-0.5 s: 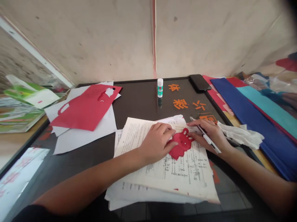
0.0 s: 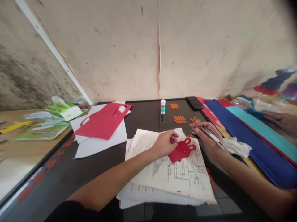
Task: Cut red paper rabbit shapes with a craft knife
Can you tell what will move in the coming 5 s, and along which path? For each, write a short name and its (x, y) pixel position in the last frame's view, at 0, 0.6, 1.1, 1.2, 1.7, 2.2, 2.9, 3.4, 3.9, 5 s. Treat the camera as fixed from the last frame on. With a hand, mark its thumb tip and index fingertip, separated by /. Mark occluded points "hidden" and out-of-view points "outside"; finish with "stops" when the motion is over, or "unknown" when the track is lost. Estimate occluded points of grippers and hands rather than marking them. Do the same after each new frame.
red paper rabbit cutout: (181, 150) (168, 139) (164, 145) (162, 145) (165, 144) (165, 146) (164, 144) (159, 154) (157, 159) (161, 160)
silver craft knife: (211, 136) (188, 140) (185, 144) (185, 147) (187, 146) (188, 145) (188, 147) (193, 144) (188, 142) (181, 149)
left hand: (176, 142)/(178, 138) (164, 134)/(164, 132) (164, 134)/(162, 138) (163, 132)/(160, 137) (166, 136)/(166, 139) (167, 140)/(167, 141) (168, 138)/(167, 139) (162, 146)/(160, 148) (157, 154)/(155, 139) (159, 170)/(162, 159)
right hand: (196, 130)/(197, 127) (171, 135)/(170, 136) (168, 142)/(166, 143) (167, 144)/(166, 144) (169, 142)/(169, 144) (170, 140)/(171, 143) (171, 139)/(170, 141) (173, 136)/(170, 137) (173, 137)/(172, 134) (166, 153)/(165, 151)

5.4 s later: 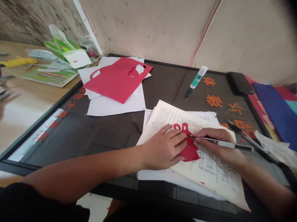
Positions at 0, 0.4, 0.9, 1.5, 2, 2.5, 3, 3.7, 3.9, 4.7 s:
red paper rabbit cutout: (189, 146) (193, 146) (194, 146) (194, 144) (193, 144) (192, 135) (195, 137) (196, 127) (196, 118) (196, 131)
silver craft knife: (222, 143) (222, 144) (222, 145) (225, 143) (222, 143) (223, 144) (232, 134) (244, 137) (234, 137) (237, 143)
left hand: (185, 158)/(188, 143) (186, 165)/(187, 146) (188, 168)/(187, 145) (188, 169)/(192, 145) (188, 167)/(189, 145) (190, 187)/(197, 164) (186, 141)/(191, 136) (197, 135)/(204, 128) (205, 121)/(195, 117) (207, 131)/(202, 129)
right hand: (195, 138)/(193, 138) (196, 138)/(193, 138) (196, 138)/(192, 139) (198, 138)/(194, 136) (197, 139)/(193, 138) (197, 138)/(192, 139) (212, 122)/(206, 119) (222, 121)/(215, 115) (211, 130)/(208, 121) (208, 128)/(203, 133)

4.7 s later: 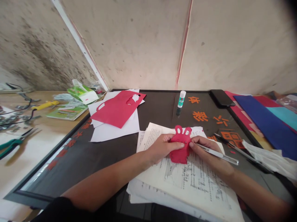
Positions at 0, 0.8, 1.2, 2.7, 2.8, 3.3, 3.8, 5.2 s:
red paper rabbit cutout: (181, 146) (183, 147) (180, 147) (177, 154) (177, 155) (178, 156) (178, 154) (183, 155)
silver craft knife: (216, 154) (216, 152) (217, 152) (203, 154) (203, 155) (205, 154) (208, 148) (211, 145)
left hand: (187, 145)/(186, 143) (185, 143)/(186, 143) (182, 142)/(184, 142) (178, 180)/(180, 162) (178, 180)/(180, 162) (178, 179)/(183, 162) (177, 180)/(182, 162) (185, 196)/(182, 163)
right hand: (189, 142)/(188, 148) (194, 140)/(193, 143) (196, 139)/(193, 139) (183, 148)/(180, 148) (184, 149)/(180, 150) (185, 147)/(182, 148) (189, 142)/(187, 139) (190, 140)/(185, 138)

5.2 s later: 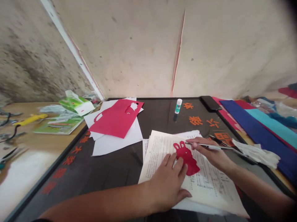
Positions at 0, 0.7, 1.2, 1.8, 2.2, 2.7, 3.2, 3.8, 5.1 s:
red paper rabbit cutout: (187, 158) (186, 160) (186, 159) (184, 155) (185, 155) (184, 155) (185, 154) (181, 151) (182, 158)
silver craft knife: (210, 146) (201, 149) (200, 149) (201, 150) (200, 148) (201, 148) (202, 151) (198, 150) (202, 149)
left hand: (194, 196)/(186, 166) (191, 194)/(187, 168) (190, 192)/(186, 168) (191, 191)/(190, 171) (181, 174)/(181, 159) (183, 174)/(181, 159) (181, 175)/(181, 160) (186, 181)/(183, 160) (186, 183)/(182, 163)
right hand: (192, 144)/(187, 143) (183, 151)/(184, 155) (183, 151)/(185, 155) (183, 152)/(185, 156) (184, 151)/(185, 156) (184, 151)/(185, 155) (184, 152)/(185, 157) (183, 153)/(183, 158) (185, 152)/(186, 156)

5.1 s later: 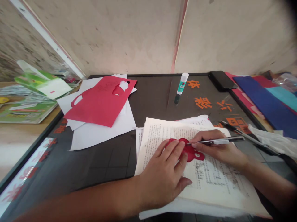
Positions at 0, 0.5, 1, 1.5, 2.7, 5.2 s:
red paper rabbit cutout: (187, 150) (188, 151) (191, 153) (192, 153) (186, 141) (186, 143)
silver craft knife: (216, 141) (219, 147) (220, 151) (220, 151) (221, 159) (225, 135)
left hand: (192, 183)/(187, 156) (193, 185)/(185, 156) (202, 205)/(200, 168) (196, 188)/(187, 158) (195, 191)/(186, 154) (194, 182)/(182, 170)
right hand: (192, 144)/(192, 148) (192, 144)/(194, 151) (192, 147)/(192, 151) (193, 146)/(193, 152) (193, 149)/(193, 153) (204, 130)/(203, 137)

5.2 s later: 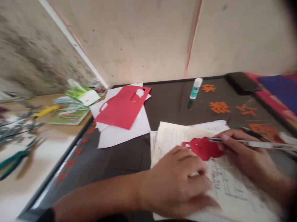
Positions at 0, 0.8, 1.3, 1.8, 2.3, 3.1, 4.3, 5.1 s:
red paper rabbit cutout: (203, 148) (202, 147) (202, 147) (203, 147) (200, 152) (201, 152) (202, 151) (204, 156)
silver craft knife: (251, 144) (240, 151) (239, 151) (241, 153) (240, 150) (241, 147) (244, 150) (253, 152)
left hand: (213, 189)/(199, 177) (206, 190)/(202, 163) (205, 189)/(202, 163) (205, 188)/(203, 162) outside/(222, 191) (210, 202)/(206, 165) (209, 199)/(207, 166) (212, 202)/(215, 170)
right hand: (223, 136)/(222, 145) (209, 149)/(209, 153) (208, 150)/(208, 153) (208, 150)/(210, 155) (208, 149)/(209, 155) (212, 150)/(212, 152) (213, 152)/(213, 154) (216, 146)/(216, 151)

